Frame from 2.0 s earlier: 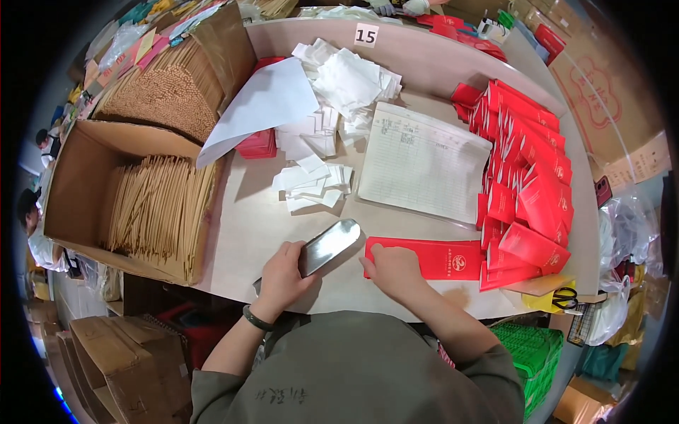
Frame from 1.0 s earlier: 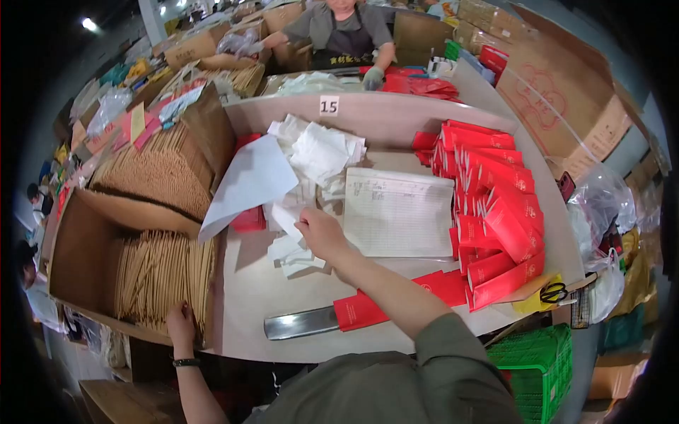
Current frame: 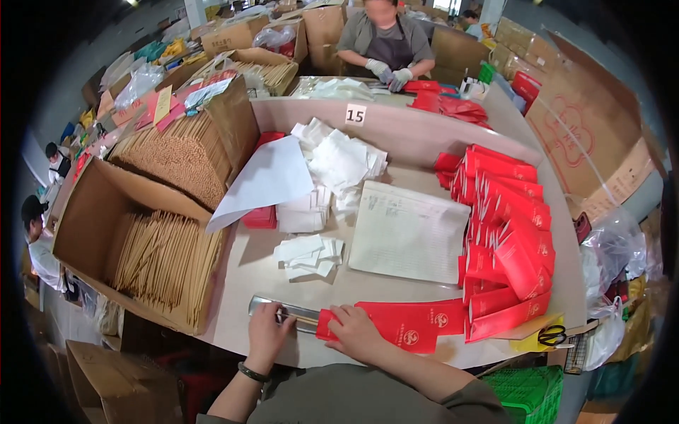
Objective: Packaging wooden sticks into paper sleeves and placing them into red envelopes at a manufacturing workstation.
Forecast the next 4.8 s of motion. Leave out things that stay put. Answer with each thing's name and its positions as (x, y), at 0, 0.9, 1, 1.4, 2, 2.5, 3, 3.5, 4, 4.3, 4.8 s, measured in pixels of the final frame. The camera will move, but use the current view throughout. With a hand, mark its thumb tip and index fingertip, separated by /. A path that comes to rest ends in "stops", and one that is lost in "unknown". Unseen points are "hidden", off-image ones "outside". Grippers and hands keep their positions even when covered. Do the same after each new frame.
metal scoop: (297, 317) (360, 326) (327, 302) (317, 321) (322, 326) (325, 326) (306, 327) (297, 326) stops
red paper sleeve: (384, 326) (500, 296) (500, 296) (500, 296) (500, 296) (511, 319) (518, 247) (507, 220) hidden hidden hidden
red paper sleeve: (424, 316) (423, 318) (421, 316) (413, 318) (416, 316) (418, 317) (407, 321) (381, 322) stops
pair of wooden chopsticks: hidden hidden hidden hidden hidden hidden hidden hidden hidden (202, 276) (260, 301)
folded white napkin: hidden hidden hidden hidden hidden hidden hidden hidden (320, 242) (316, 245) (296, 326)
left hand: (295, 320)/(287, 311) (352, 351)/(354, 332) (325, 334)/(317, 318) (315, 342)/(304, 308) (313, 345)/(313, 308) (386, 344)/(393, 302) (366, 345)/(371, 308) (273, 316)/(273, 304) (193, 289)/(192, 287) (194, 290)/(193, 289) (243, 326)/(245, 321)
right hand: (330, 342)/(331, 322) (363, 342)/(367, 325) (362, 328)/(372, 318) (358, 320)/(367, 318) (356, 317)/(362, 315) (459, 322)/(466, 313) (508, 273)/(531, 220) (476, 232)/(483, 216) (334, 234)/(336, 227) (329, 244)/(330, 239) (328, 336)/(328, 325)

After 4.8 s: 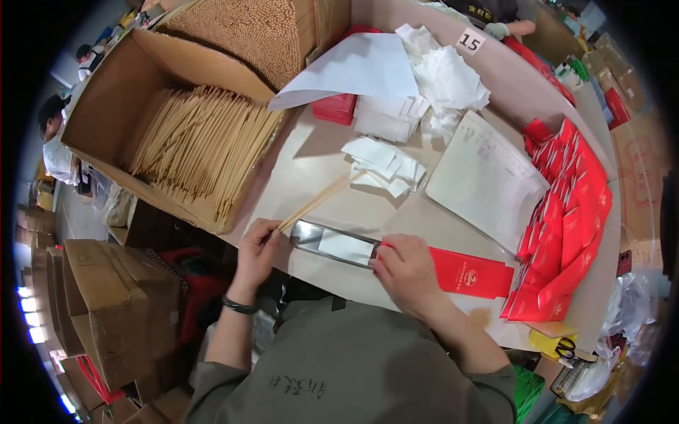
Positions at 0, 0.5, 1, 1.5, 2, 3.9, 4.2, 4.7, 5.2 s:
metal scoop: (339, 246) (339, 246) (355, 247) (371, 244) (371, 239) (354, 241) (354, 241) (369, 234) (391, 245)
red paper sleeve: (440, 269) (435, 273) (449, 277) (583, 254) hidden hidden hidden hidden hidden
red paper sleeve: hidden hidden (489, 276) (489, 276) (461, 269) (442, 267) (437, 275) (513, 259) (558, 287)
red paper sleeve: hidden hidden hidden hidden hidden hidden (503, 288) (503, 288) (487, 279)
pair of wooden chopsticks: (308, 208) (364, 249) hidden hidden hidden hidden hidden hidden hidden
pair of wooden chopsticks: hidden hidden hidden hidden hidden (329, 242) (360, 237) hidden hidden
left hand: (278, 234)/(282, 228) (349, 251)/(351, 243) (349, 261)/(349, 223) (362, 278)/(362, 258) (346, 262)/(340, 229) (288, 243)/(294, 238) (350, 236)/(346, 220) (332, 246)/(322, 223) (364, 277)/(368, 250)
right hand: (377, 268)/(383, 256) (376, 280)/(385, 260) (374, 274)/(376, 256) (454, 271)/(463, 251) (403, 252)/(414, 258) (377, 274)/(388, 259) (375, 270)/(387, 253) (432, 241)/(441, 238) (403, 271)/(417, 263)

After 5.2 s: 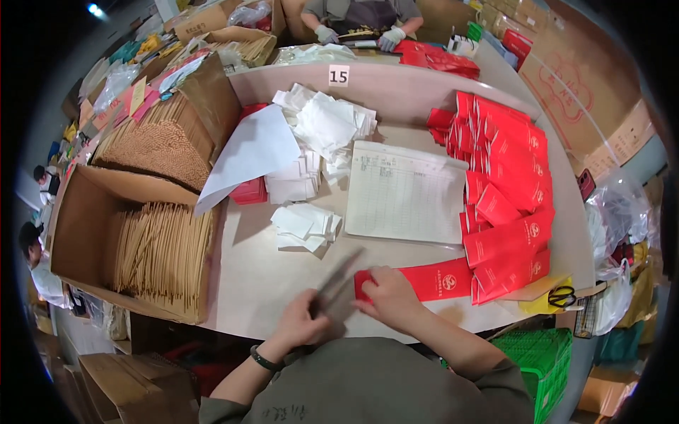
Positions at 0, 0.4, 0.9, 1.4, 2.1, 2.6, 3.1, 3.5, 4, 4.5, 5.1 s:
metal scoop: (332, 286) (314, 307) (305, 300) (305, 300) (305, 300) (305, 300) (297, 291) (291, 289) (294, 295) (363, 295) (310, 303)
red paper sleeve: (509, 237) (509, 237) (509, 237) (509, 237) (509, 237) (509, 237) (515, 246) (516, 217) hidden hidden hidden
red paper sleeve: (417, 283) (415, 281) (402, 289) (394, 285) (394, 288) (393, 292) (381, 296) (388, 293) (398, 279) (508, 229) (508, 229)
pair of wooden chopsticks: hidden hidden hidden (189, 258) (281, 295) (325, 294) (303, 292) (322, 289) hidden hidden hidden
folded white napkin: hidden hidden (300, 228) (308, 301) (305, 300) hidden hidden hidden hidden hidden hidden
left hand: (327, 320)/(321, 297) (311, 325)/(305, 291) (189, 275)/(184, 274) (189, 275)/(185, 270) (257, 318)/(260, 313) (316, 300)/(313, 293) (294, 296)/(280, 287) (329, 296)/(321, 284) (311, 310)/(297, 284) (356, 323)/(364, 295) (317, 324)/(315, 289)
right hand: (356, 303)/(368, 291) (357, 291)/(365, 293) (308, 229)/(318, 227) (326, 300)/(332, 291) (426, 268)/(430, 262) (353, 318)/(359, 302) (475, 241)/(486, 251) (348, 313)/(354, 298) (335, 305)/(335, 295) (376, 309)/(378, 290) (355, 292)/(364, 291)

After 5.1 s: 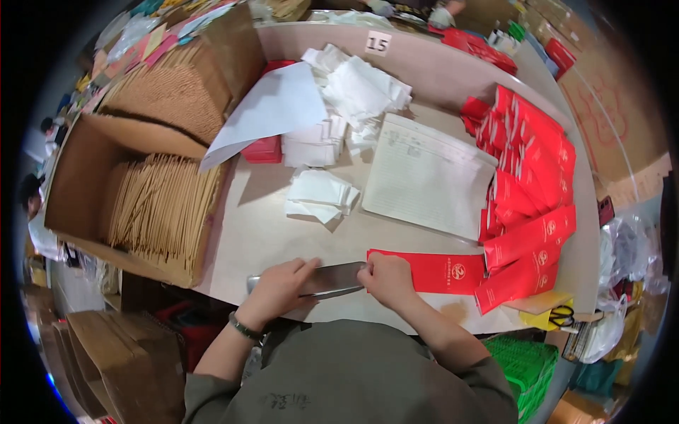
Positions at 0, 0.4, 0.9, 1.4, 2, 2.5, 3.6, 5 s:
metal scoop: (316, 281) (303, 281) (303, 281) (303, 281) (303, 281) (300, 241) (312, 271) (312, 271)
red paper sleeve: (429, 271) (413, 276) (413, 276) (411, 274) (401, 288) (538, 209) (533, 235) (533, 235)
red paper sleeve: hidden hidden hidden hidden (436, 278) (436, 278) (436, 278) (400, 283)
pair of wooden chopsticks: hidden hidden (196, 213) (289, 271) hidden hidden hidden hidden
folded white napkin: hidden (325, 193) (312, 240) (314, 277) hidden hidden hidden hidden
left hand: (318, 301)/(321, 264) (198, 230)/(187, 221) (189, 232)/(189, 231) (237, 277)/(241, 277) (330, 280)/(328, 263) (303, 276)/(293, 265) (228, 238)/(217, 224) (301, 261)/(298, 254)
right hand: (362, 272)/(370, 273) (345, 199)/(350, 199) (338, 249)/(341, 246) (358, 293)/(365, 280) (341, 296)/(345, 273) (457, 223)/(466, 214) (353, 228)/(360, 229) (341, 292)/(348, 270)

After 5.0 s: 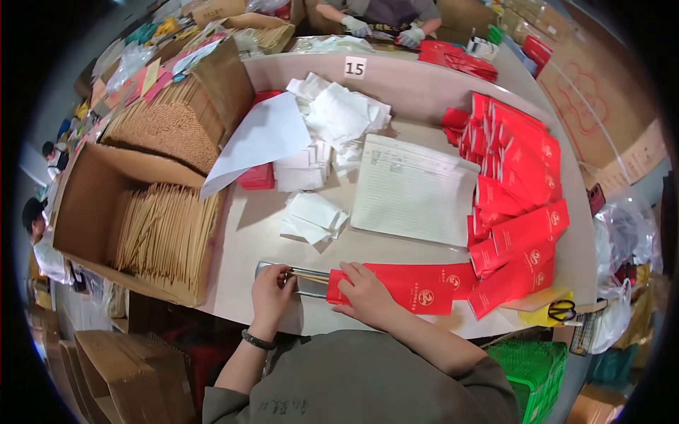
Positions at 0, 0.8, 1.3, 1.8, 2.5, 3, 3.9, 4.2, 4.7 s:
metal scoop: (304, 282) (336, 286) (328, 281) (313, 286) (313, 286) (313, 286) (294, 257) (367, 285) (316, 288)
red paper sleeve: (393, 293) (521, 243) (521, 243) (521, 243) (521, 243) (521, 243) hidden hidden hidden
red paper sleeve: (437, 277) (437, 277) (427, 275) (408, 278) (395, 277) (401, 285) (513, 240) stops
pair of wooden chopsticks: hidden hidden hidden hidden (186, 236) (287, 292) hidden hidden hidden
left hand: (298, 279)/(295, 272) (328, 317)/(331, 296) (325, 304)/(319, 269) (243, 260)/(232, 242) (182, 254)/(181, 253) (249, 293)/(253, 289) (295, 295)/(287, 279) (360, 310)/(369, 290) (319, 303)/(317, 270)
right hand: (338, 306)/(342, 284) (412, 285)/(413, 266) (366, 280)/(376, 283) (349, 252)/(357, 254) (336, 285)/(335, 279) (356, 304)/(362, 289) (420, 238)/(430, 235) (379, 302)/(385, 279) (367, 276)/(375, 278)

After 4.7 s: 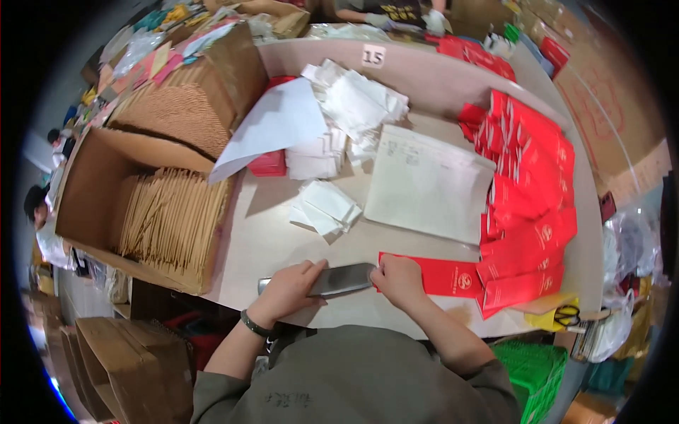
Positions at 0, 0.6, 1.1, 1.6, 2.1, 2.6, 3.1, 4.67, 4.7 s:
metal scoop: (327, 281) (311, 281) (311, 281) (311, 281) (320, 280) (383, 274) (336, 275) (314, 271) (314, 271)
red paper sleeve: (433, 276) (423, 274) (423, 274) (412, 291) (408, 294) (518, 250) stops
red paper sleeve: hidden hidden hidden hidden (439, 275) (439, 275) (433, 276) (410, 292) (410, 293)
pair of wooden chopsticks: hidden (205, 233) (219, 224) (339, 281) hidden hidden hidden hidden hidden
folded white napkin: hidden (335, 207) (318, 257) (340, 278) hidden hidden hidden hidden hidden
left hand: (328, 296)/(327, 262) (203, 249)/(202, 250) (214, 254)/(220, 253) (324, 280)/(321, 274) (322, 288)/(317, 257) (370, 301)/(373, 281) (331, 296)/(328, 260) (327, 287)/(327, 279) (323, 283)/(321, 274)
right hand: (377, 271)/(385, 273) (353, 209)/(354, 207) (345, 262)/(347, 260) (354, 301)/(359, 283) (349, 298)/(345, 284) (396, 295)/(404, 275) (379, 267)/(387, 270) (356, 307)/(365, 288) (356, 305)/(363, 284)

